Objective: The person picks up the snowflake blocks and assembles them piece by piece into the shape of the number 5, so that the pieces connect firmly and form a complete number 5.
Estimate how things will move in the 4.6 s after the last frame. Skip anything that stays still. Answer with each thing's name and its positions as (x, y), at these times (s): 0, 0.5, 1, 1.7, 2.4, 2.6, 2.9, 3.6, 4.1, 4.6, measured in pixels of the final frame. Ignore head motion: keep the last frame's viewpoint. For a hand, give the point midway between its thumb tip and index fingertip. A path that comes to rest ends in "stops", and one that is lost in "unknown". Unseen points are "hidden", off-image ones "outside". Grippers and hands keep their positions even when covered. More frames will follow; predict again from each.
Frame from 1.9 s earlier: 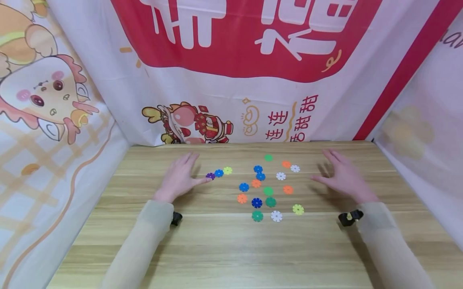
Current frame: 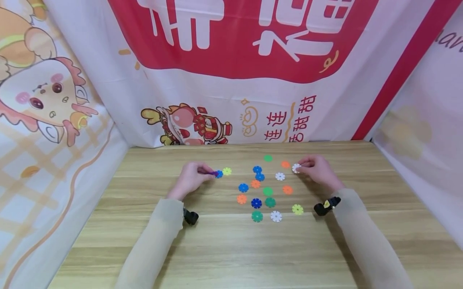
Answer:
purple snowflake block: (211, 173) (226, 175) (241, 180) (250, 185) (250, 187) (250, 187) (251, 189) (252, 186) (253, 186) (259, 184)
white snowflake block: (296, 169) (287, 171) (274, 177) (261, 185) (259, 187) (259, 187) (259, 188) (260, 187) (262, 187) (268, 185)
left hand: (212, 174) (224, 176) (238, 181) (247, 186) (247, 188) (247, 189) (248, 190) (249, 188) (248, 184) (217, 171)
right hand: (293, 167) (285, 171) (273, 176) (260, 183) (258, 185) (257, 186) (258, 187) (257, 183) (255, 187) (261, 184)

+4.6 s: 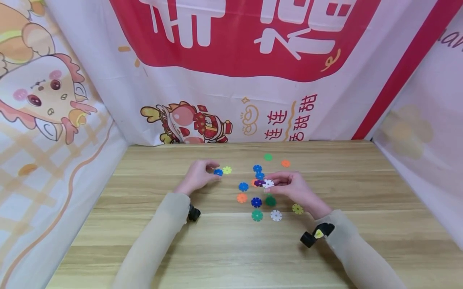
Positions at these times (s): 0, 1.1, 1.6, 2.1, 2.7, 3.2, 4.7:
blue snowflake block: (218, 172) (222, 171) (234, 180) (245, 184) (248, 185) stops
left hand: (218, 170) (219, 171) (231, 177) (240, 180) (243, 181) stops

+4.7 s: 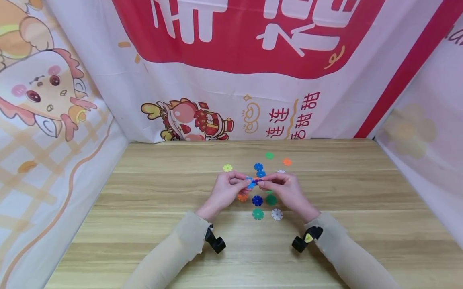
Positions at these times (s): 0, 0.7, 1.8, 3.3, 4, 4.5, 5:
purple snowflake block: (256, 181) (261, 180) (266, 178) (264, 181) (265, 183) stops
yellow snowflake block: (228, 168) (228, 168) (231, 167) (244, 181) (247, 184) stops
left hand: (246, 180) (244, 173) (225, 168) (239, 182) (243, 185) stops

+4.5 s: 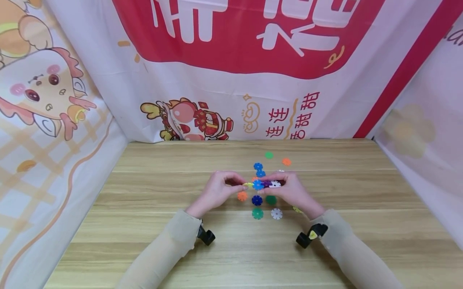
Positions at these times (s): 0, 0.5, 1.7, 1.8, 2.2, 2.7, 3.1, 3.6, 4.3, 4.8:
purple snowflake block: (266, 184) (266, 184) (275, 180) stops
white snowflake block: (275, 185) (275, 185) (283, 180) stops
blue snowflake block: (258, 185) (258, 186) (266, 181) stops
yellow snowflake block: (249, 185) (249, 186) (256, 181) stops
right hand: (255, 185) (256, 185) (264, 180) stops

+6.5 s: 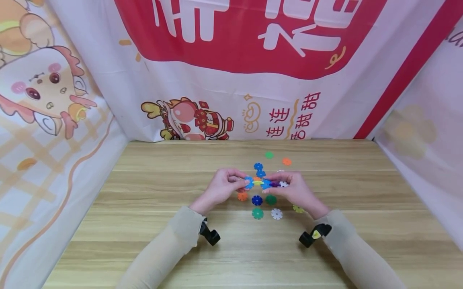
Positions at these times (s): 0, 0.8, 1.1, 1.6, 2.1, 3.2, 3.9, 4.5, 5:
blue snowflake block: (249, 183) (251, 184) (251, 184) (251, 183) (252, 183) (252, 179) (255, 175) stops
orange snowflake block: (242, 196) (242, 196) (242, 196) (242, 196) (242, 196) (242, 196) (243, 195) (244, 196) (247, 184)
left hand: (245, 180) (246, 181) (247, 180) (248, 180) (248, 180) (248, 173) (240, 195) (240, 195) (243, 185)

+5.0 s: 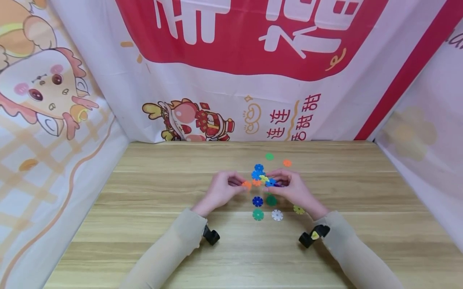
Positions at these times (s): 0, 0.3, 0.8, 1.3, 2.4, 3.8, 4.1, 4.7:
purple snowflake block: (279, 184) (277, 185) (275, 187) hidden (268, 206) (268, 208) (273, 206) (275, 207)
blue snowflake block: (271, 182) (269, 185) (268, 186) (267, 187) (265, 197) (266, 200) (271, 197) (273, 197)
yellow snowflake block: (264, 178) (263, 180) (263, 181) (262, 182) (262, 188) (264, 191) (269, 188) (270, 188)
blue snowflake block: (257, 175) (256, 177) (255, 178) (255, 177) (259, 181) (261, 183) (266, 180) (267, 180)
orange snowflake block: (247, 185) (247, 181) (248, 181) (248, 180) (250, 182) (253, 184) (258, 182) (259, 182)
left hand: (244, 186) (244, 183) (245, 183) (246, 182) (247, 183) (250, 186) (248, 173) (255, 161)

